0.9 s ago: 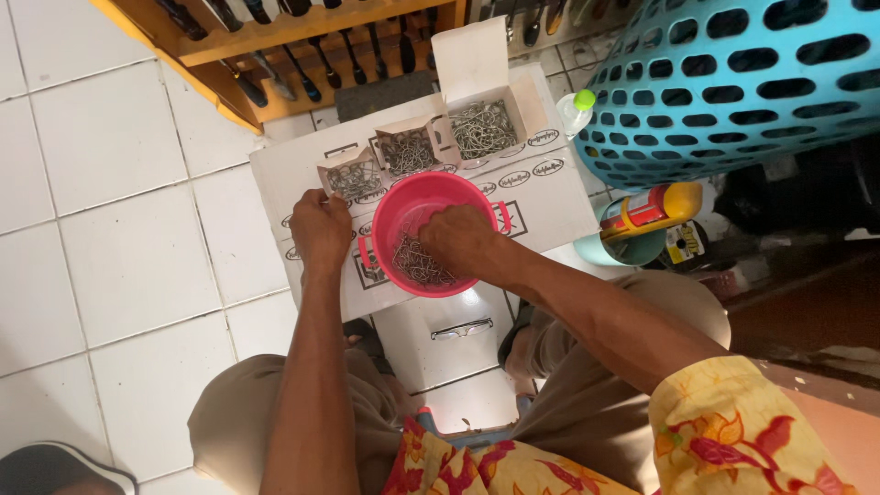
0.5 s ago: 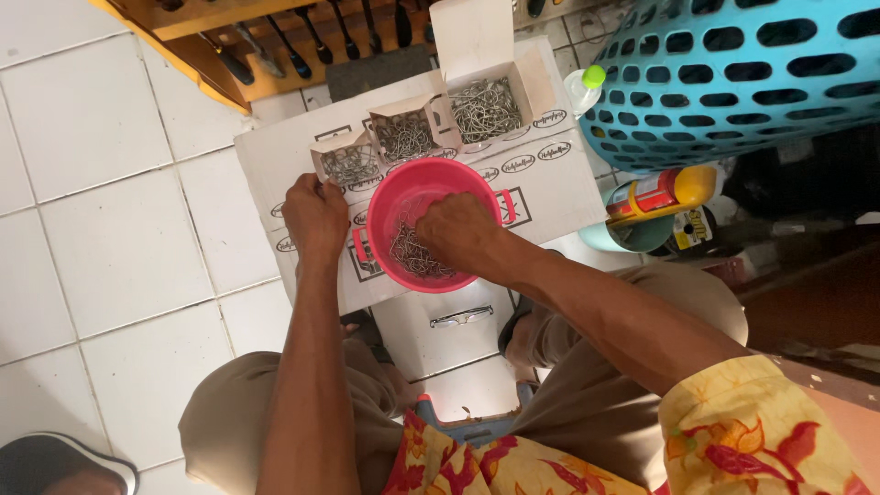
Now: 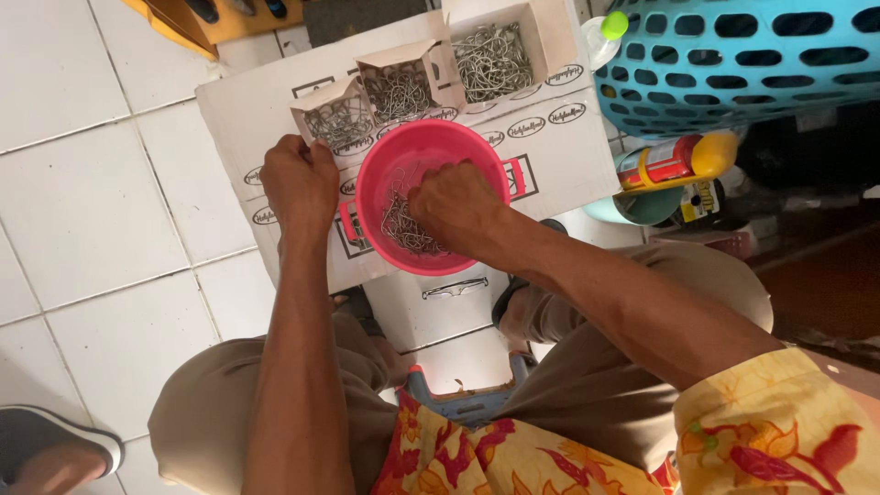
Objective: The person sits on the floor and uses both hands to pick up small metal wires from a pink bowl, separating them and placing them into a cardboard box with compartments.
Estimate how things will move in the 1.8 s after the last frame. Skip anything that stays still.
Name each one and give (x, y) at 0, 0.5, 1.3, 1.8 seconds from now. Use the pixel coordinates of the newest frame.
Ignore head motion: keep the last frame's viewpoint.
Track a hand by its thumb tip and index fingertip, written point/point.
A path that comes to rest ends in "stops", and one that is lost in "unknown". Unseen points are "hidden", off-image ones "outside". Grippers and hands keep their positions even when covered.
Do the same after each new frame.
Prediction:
left hand: (318, 149)/(318, 157) (321, 148)/(323, 160) (331, 169)/(346, 167) (405, 196)/(412, 190)
right hand: (437, 207)/(439, 209) (437, 209)/(437, 210) (449, 201)/(439, 200) (441, 189)/(430, 201)

